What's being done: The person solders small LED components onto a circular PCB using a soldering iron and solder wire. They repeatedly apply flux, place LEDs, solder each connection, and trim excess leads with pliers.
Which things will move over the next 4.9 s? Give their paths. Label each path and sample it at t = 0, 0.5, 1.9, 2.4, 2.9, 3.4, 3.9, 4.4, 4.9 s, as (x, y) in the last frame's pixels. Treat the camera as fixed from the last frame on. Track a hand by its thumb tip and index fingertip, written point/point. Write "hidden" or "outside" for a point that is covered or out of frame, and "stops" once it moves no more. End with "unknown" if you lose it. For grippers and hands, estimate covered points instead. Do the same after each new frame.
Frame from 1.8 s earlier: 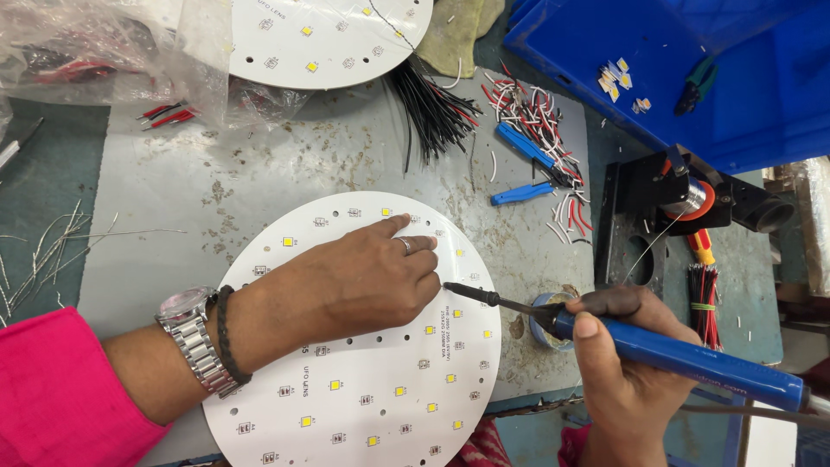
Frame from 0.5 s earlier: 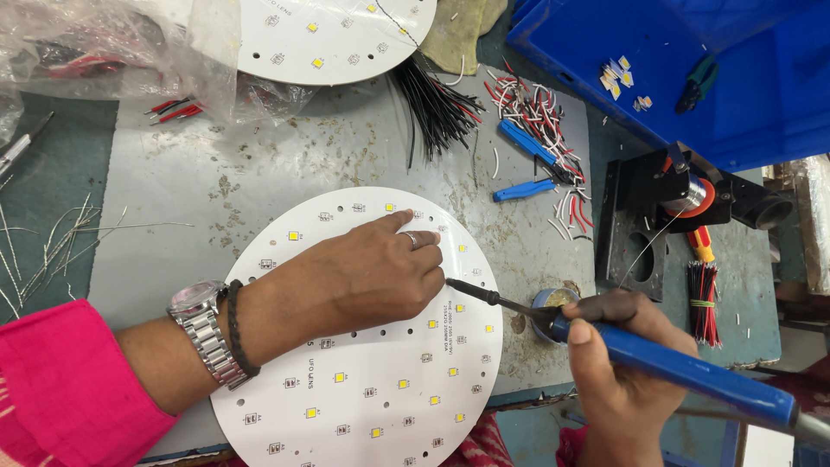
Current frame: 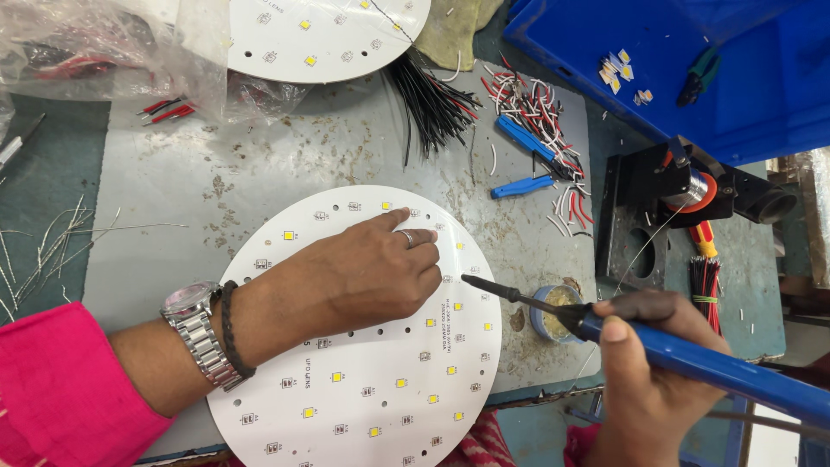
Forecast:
blue soldering iron: (655, 348) (650, 335) (649, 324) (779, 322) outside (816, 258) stops
blue-handled cutting pliers: (534, 163) (534, 163) (534, 163) (534, 163) (534, 163) (534, 163) (536, 164) (551, 290) (520, 287)
short thin bare wire: (446, 278) (448, 276) (448, 278) (441, 278) (414, 279) (426, 279) (436, 276) hidden hidden
left hand: (410, 282)/(402, 279) (409, 282)/(402, 280) (412, 279)/(401, 278) (400, 275)/(402, 273) (393, 280)/(398, 266) (399, 275)/(408, 262) (399, 269)/(406, 265) (403, 280)/(407, 280) (411, 290)/(409, 287)
right hand: (607, 315)/(610, 310) (604, 304)/(604, 304) (601, 295)/(601, 292) (785, 336)/(782, 324) outside (610, 235)/(635, 178) (508, 191)/(530, 117) (693, 323)/(634, 261) (614, 309)/(579, 260)

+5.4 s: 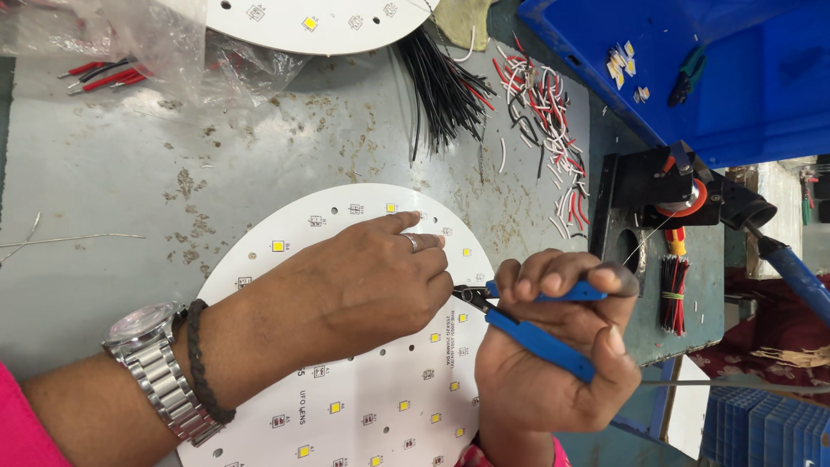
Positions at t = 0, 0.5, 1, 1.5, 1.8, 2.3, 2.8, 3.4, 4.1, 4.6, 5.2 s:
blue soldering iron: (788, 265) (788, 265) (788, 265) (788, 265) (763, 259) (744, 234) (695, 401) (681, 396) (683, 404) (764, 356) (817, 294)
blue-handled cutting pliers: (529, 311) (627, 244) (565, 175) stops
short thin bare wire: hidden hidden (425, 296) (446, 347) (457, 303) (457, 304) (465, 304) (466, 304) (467, 304) (464, 304) (452, 302)
left hand: (411, 296)/(403, 297) (405, 291)/(406, 287) (406, 306)/(411, 284) (428, 346)/(434, 329) (444, 304)/(444, 291) (439, 308)/(441, 298) (438, 304)/(449, 292) (439, 303)/(446, 294) (439, 303)/(447, 293) (434, 307)/(448, 293) (430, 311)/(432, 296)
right hand: (614, 345)/(585, 299) (678, 244)/(671, 166) (555, 214)/(591, 160) (720, 311)/(723, 286) (747, 267)/(728, 271) (728, 314)/(710, 307) (644, 369)/(645, 363) (593, 352)/(595, 347) (611, 365)/(609, 358) (722, 359)/(711, 354) (812, 266)/(803, 267)

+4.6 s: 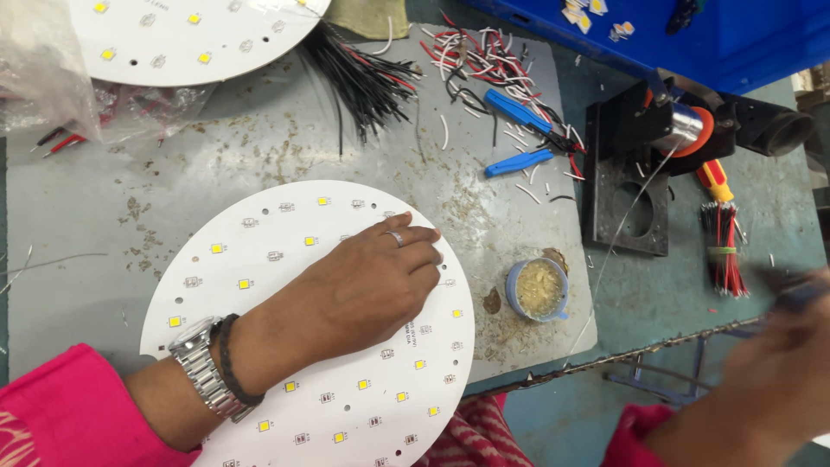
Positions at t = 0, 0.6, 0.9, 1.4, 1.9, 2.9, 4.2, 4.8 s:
blue soldering iron: (807, 294) outside outside stops
blue-handled cutting pliers: (527, 135) (527, 135) (527, 135) (533, 137) (572, 298) (530, 302) (530, 146) (530, 146)
small blue flux cup: (537, 288) (537, 288) (537, 288) (537, 288) (537, 288) (537, 288) (537, 288) (479, 321)
short thin bare wire: (442, 283) (431, 283) (438, 282) hidden hidden hidden (433, 296) (437, 330)
left hand: (410, 290)/(425, 274) (407, 294)/(410, 280) (412, 288)/(424, 271) (418, 286)/(435, 268) (415, 293)/(434, 284) (412, 299)/(425, 297) (409, 300)/(405, 295) (424, 341)/(404, 335)
right hand: (767, 308)/(757, 305) outside (697, 190)/(693, 160) (504, 166)/(528, 93) (719, 331)/(647, 255) (625, 316)/(566, 284) (538, 334)/(606, 255) (448, 339)/(523, 293)

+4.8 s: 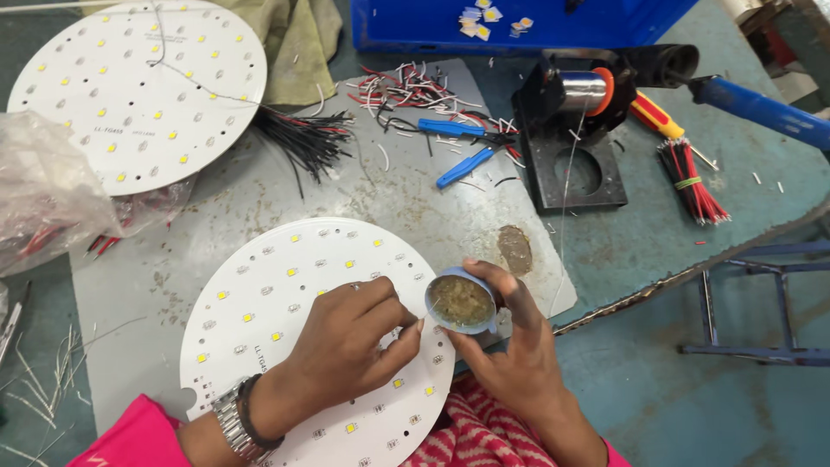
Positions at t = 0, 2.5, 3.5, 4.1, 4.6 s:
blue soldering iron: (746, 102) hidden (519, 144) (554, 171) (659, 308)
small blue flux cup: (460, 301) (523, 250) stops
short thin bare wire: (425, 318) (373, 285) (354, 258) (376, 288) hidden
left hand: (417, 330)/(397, 328) (358, 308)/(349, 304) (339, 277)/(334, 275) (372, 298)/(360, 294) (394, 347)/(391, 330)
right hand: (447, 327)/(491, 266) outside/(790, 234) (501, 119)/(513, 127) (554, 143)/(560, 155) (660, 292)/(659, 291)

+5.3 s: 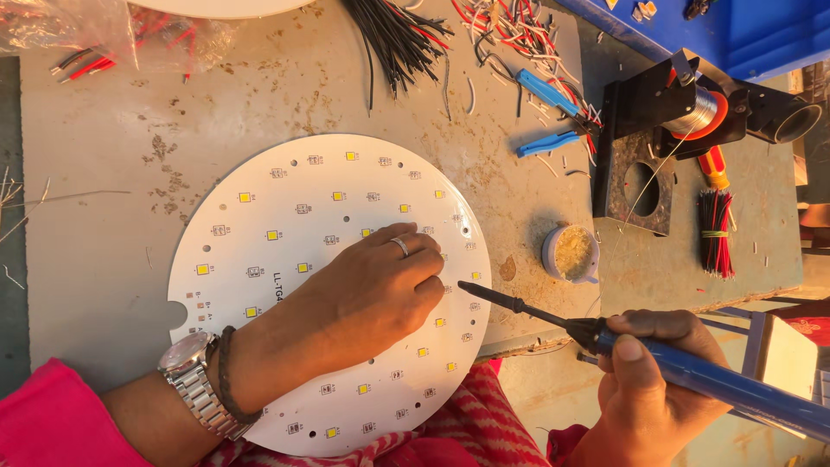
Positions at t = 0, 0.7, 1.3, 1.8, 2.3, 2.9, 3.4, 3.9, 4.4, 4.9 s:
blue soldering iron: (661, 361) (637, 371) (650, 376) (681, 372) outside (824, 168) stops
blue-handled cutting pliers: (556, 118) (556, 118) (556, 118) (556, 118) (556, 118) (556, 118) (647, 103) (547, 321) (522, 312) (618, 252)
right hand: (631, 340)/(626, 335) (588, 344)/(593, 335) (596, 347)/(608, 343) (650, 348)/(659, 346) outside (562, 181)/(603, 99) (645, 136)/(710, 41) (648, 362)/(619, 290) (614, 349)/(568, 295) (691, 269)/(656, 198)

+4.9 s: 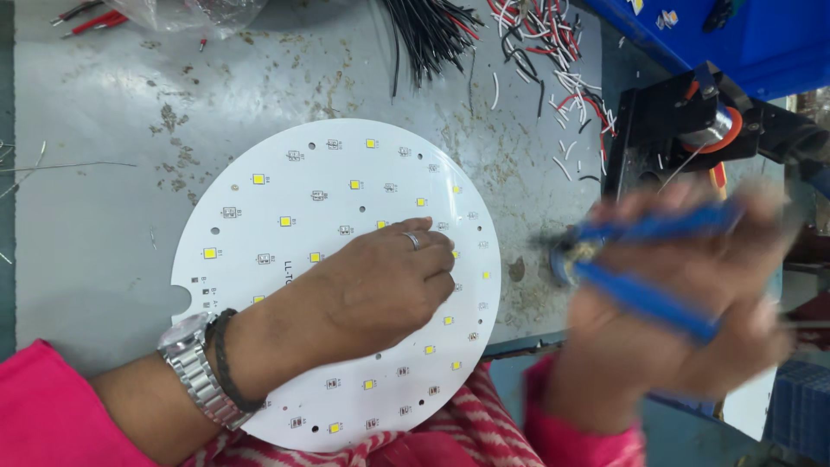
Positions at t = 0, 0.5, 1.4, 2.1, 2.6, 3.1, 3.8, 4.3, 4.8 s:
blue-handled cutting pliers: (635, 259) (575, 111) (588, 121) stops
small blue flux cup: (571, 259) (571, 259) (571, 259) (505, 358) (500, 376) (510, 368) (527, 370) (533, 361) (521, 363)
short thin bare wire: hidden (427, 249) (431, 349) (480, 362) (478, 357) (485, 360) (464, 366) (460, 356) (466, 347)
left hand: (422, 300)/(426, 297) (409, 252)/(399, 247) (406, 361)/(408, 350) (459, 381)/(454, 376) (466, 371)/(453, 374) (468, 382)/(462, 383) (445, 378)/(451, 366) (432, 374)/(441, 367) (440, 364)/(455, 359)
right hand: (708, 280)/(675, 207) (529, 128)/(565, 59) (510, 288)/(619, 240) (442, 357)/(578, 359) (432, 374)/(574, 392) (446, 372)/(582, 371) (457, 371)/(615, 372) (462, 364)/(622, 356) (456, 372)/(610, 340)

